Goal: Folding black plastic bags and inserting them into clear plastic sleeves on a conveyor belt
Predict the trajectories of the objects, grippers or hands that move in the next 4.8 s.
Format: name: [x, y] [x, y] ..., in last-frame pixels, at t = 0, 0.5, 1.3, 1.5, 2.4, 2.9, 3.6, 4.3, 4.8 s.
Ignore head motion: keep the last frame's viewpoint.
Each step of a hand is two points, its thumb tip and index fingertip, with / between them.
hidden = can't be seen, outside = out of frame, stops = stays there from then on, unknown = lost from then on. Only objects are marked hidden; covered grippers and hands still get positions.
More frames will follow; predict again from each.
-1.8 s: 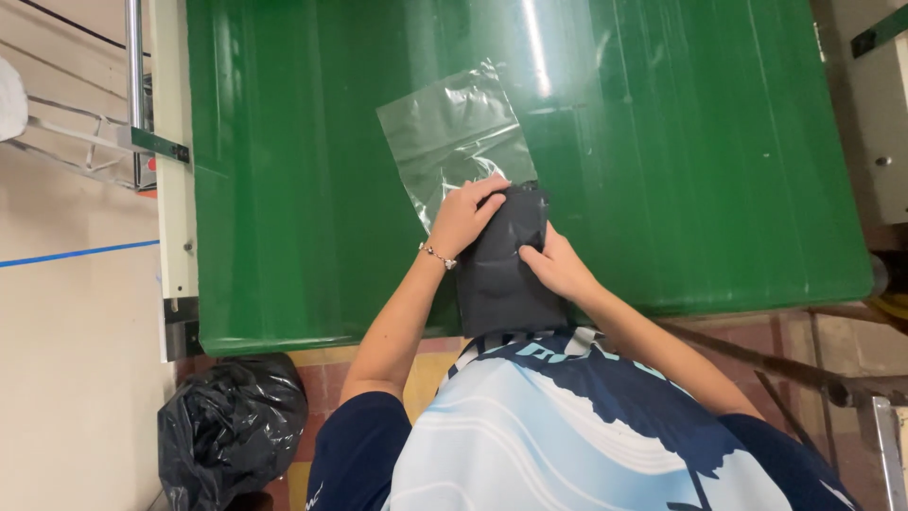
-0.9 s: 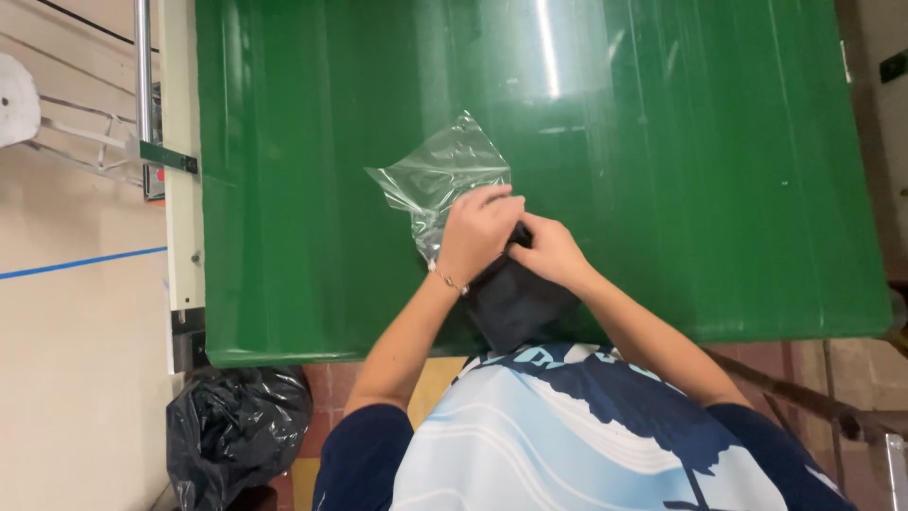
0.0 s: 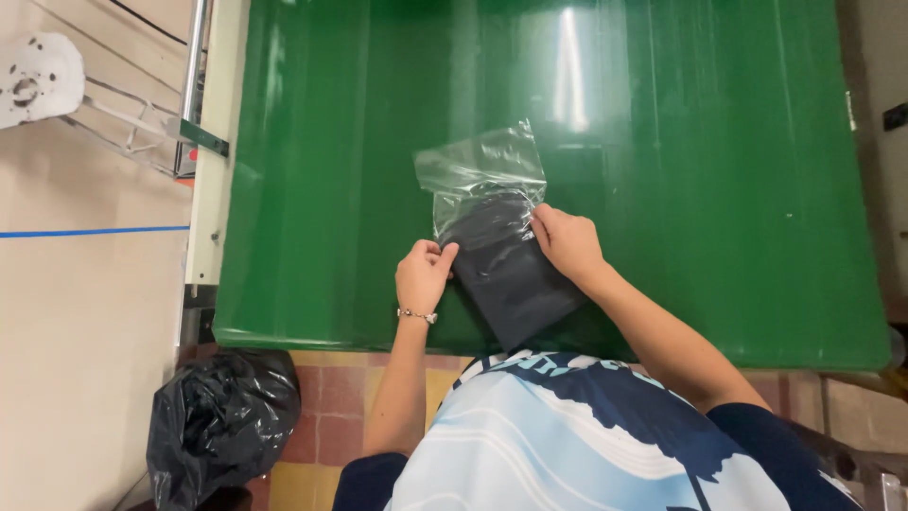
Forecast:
folded black plastic bags: [512, 271] [540, 293] [566, 325] [559, 335] [542, 373] [545, 335] [538, 305] [544, 316] [535, 311]
clear plastic sleeve: [485, 192] [532, 249] [561, 271] [547, 275] [526, 313] [536, 282] [541, 256] [541, 264] [533, 260]
left hand: [454, 246]/[441, 254] [485, 290]/[489, 294] [504, 307]/[502, 316] [501, 327]/[499, 338] [460, 361]/[467, 352] [495, 306]/[472, 282] [495, 288]/[485, 246] [484, 241]/[485, 238] [470, 276]/[462, 255]
right hand: [534, 221]/[540, 223] [589, 267]/[597, 272] [620, 282]/[622, 287] [609, 301]/[606, 302] [591, 309]/[595, 318] [596, 286]/[594, 292] [565, 270]/[567, 260] [572, 310]/[576, 280] [558, 284]/[568, 261]

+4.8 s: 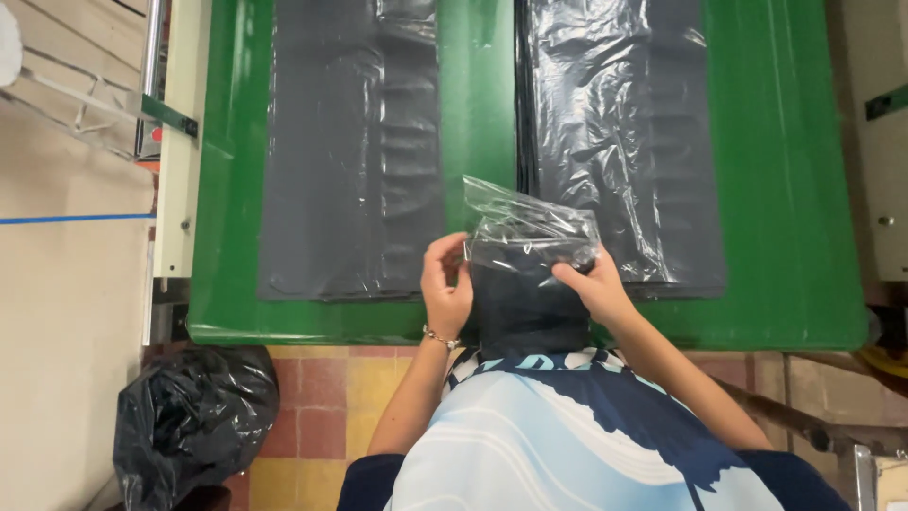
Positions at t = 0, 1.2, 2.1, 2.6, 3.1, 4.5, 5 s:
folded black plastic bags: [531, 294] [525, 280] [808, 436] outside outside outside hidden
clear plastic sleeve: [531, 241] [518, 255] [849, 448] outside outside outside hidden
left hand: [467, 259]/[459, 237] [466, 332]/[465, 323] [869, 479]/[866, 450] outside outside outside outside
right hand: [554, 267]/[565, 242] [583, 290]/[592, 294] [812, 495]/[872, 448] outside outside outside unknown

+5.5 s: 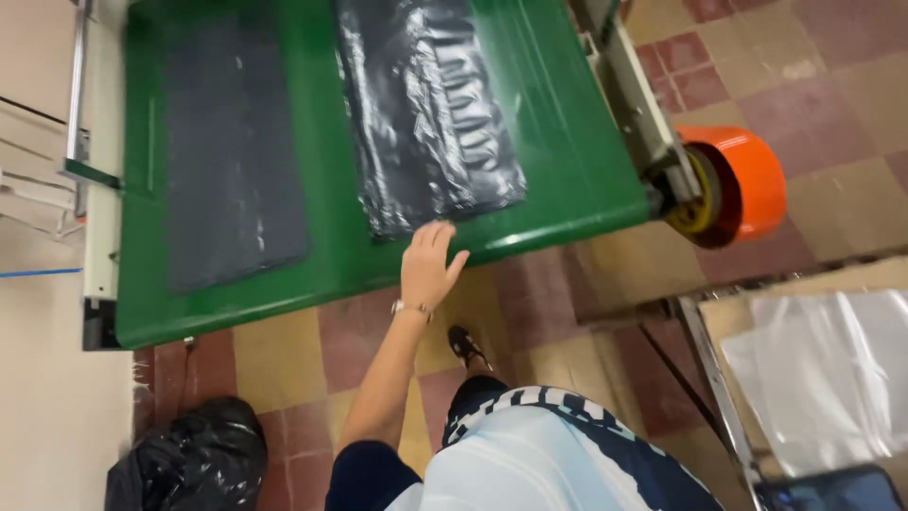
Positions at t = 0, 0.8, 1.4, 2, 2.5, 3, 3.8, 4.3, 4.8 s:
stack of black plastic bags: [428, 111] [408, 104] [411, 106] [418, 107] [417, 97] [419, 93] [426, 125] [426, 144] [431, 165]
left hand: [467, 253]/[455, 232] [416, 255]/[388, 215] [396, 247]/[401, 241] [357, 150]/[379, 157] [360, 147]/[360, 157] [360, 123]/[350, 138] [355, 114]/[345, 102] [410, 154]/[380, 125] [439, 221]/[429, 220]

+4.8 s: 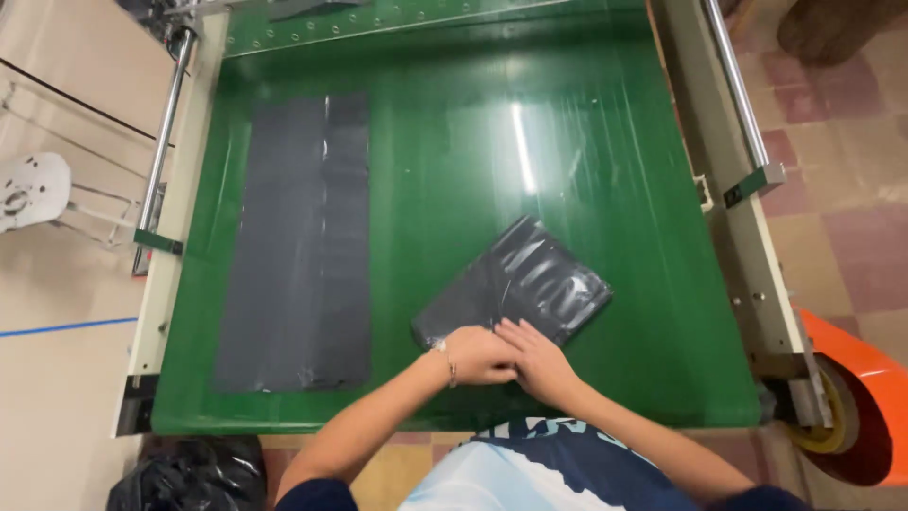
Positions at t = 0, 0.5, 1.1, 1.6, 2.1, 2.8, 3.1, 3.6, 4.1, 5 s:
stack of black plastic bags: [514, 291] [552, 289] stops
stack of black plastic bags: [299, 244] [299, 244] [316, 229] [318, 236] [327, 249] [367, 217] [370, 221] [351, 257] [350, 254] [366, 306]
left hand: [512, 358]/[501, 351] [503, 261]/[490, 265] [351, 383]/[325, 328] [333, 338]/[324, 328] [227, 386]/[229, 375] [271, 227]/[269, 233] [260, 224]/[268, 232] [255, 230]/[259, 237] [303, 231]/[296, 205] [315, 308]/[323, 321]
right hand: [512, 364]/[495, 329] [587, 322]/[581, 316] [371, 342]/[370, 313] [344, 335]/[315, 292] [334, 356]/[332, 348] [353, 149]/[388, 141] [349, 146]/[376, 139] [340, 235]/[323, 228] [295, 226]/[296, 204] [347, 369]/[317, 347]

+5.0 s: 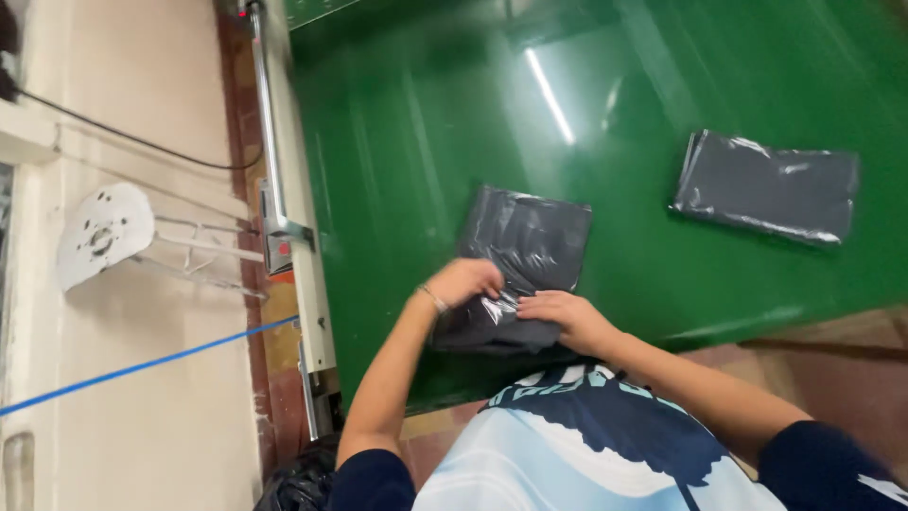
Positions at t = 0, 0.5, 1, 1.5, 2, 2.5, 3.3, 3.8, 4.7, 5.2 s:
stack of black plastic bags: [766, 187] [766, 187] [766, 187] [765, 145] hidden hidden hidden hidden hidden hidden
stack of black plastic bags: [516, 270] [518, 240] [616, 225] [717, 192] [759, 180] stops
left hand: [497, 272]/[504, 286] [483, 231]/[462, 233] [616, 224]/[594, 218] [706, 159]/[680, 163] [791, 164]/[767, 143] outside outside outside outside outside
right hand: [552, 328]/[517, 311] [568, 243]/[561, 249] [662, 244]/[670, 224] [810, 189]/[844, 175] outside outside outside outside outside outside

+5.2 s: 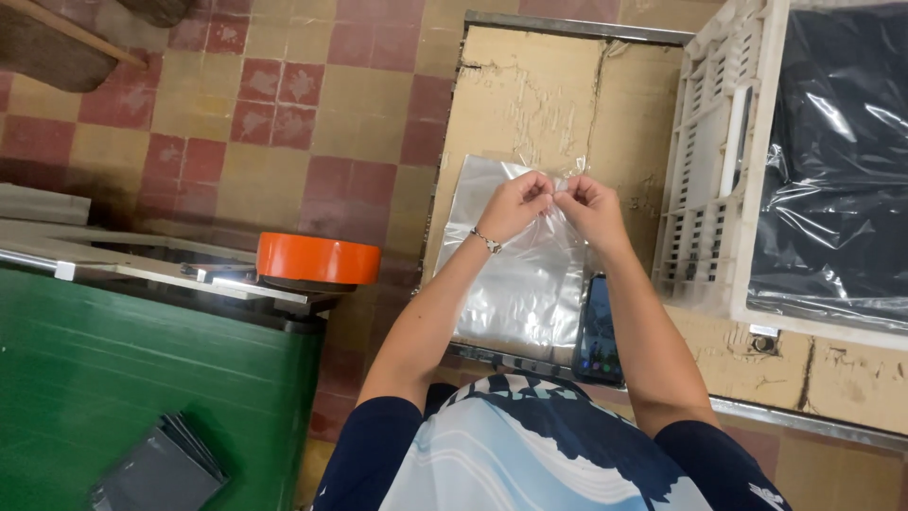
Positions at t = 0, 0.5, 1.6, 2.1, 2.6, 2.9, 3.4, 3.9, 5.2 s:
stack of black plastic bags: [159, 468] [159, 468] [172, 471] [200, 443] outside [153, 485] outside outside outside
clear plastic sleeve: [525, 258] [529, 245] outside outside outside outside outside outside outside
left hand: [550, 197]/[552, 193] [514, 192]/[514, 188] outside outside outside outside outside outside outside
right hand: [552, 196]/[560, 196] [587, 184]/[589, 182] [172, 467]/[146, 424] [203, 444]/[194, 399] [97, 435]/[79, 419] [178, 442]/[192, 424] outside outside outside

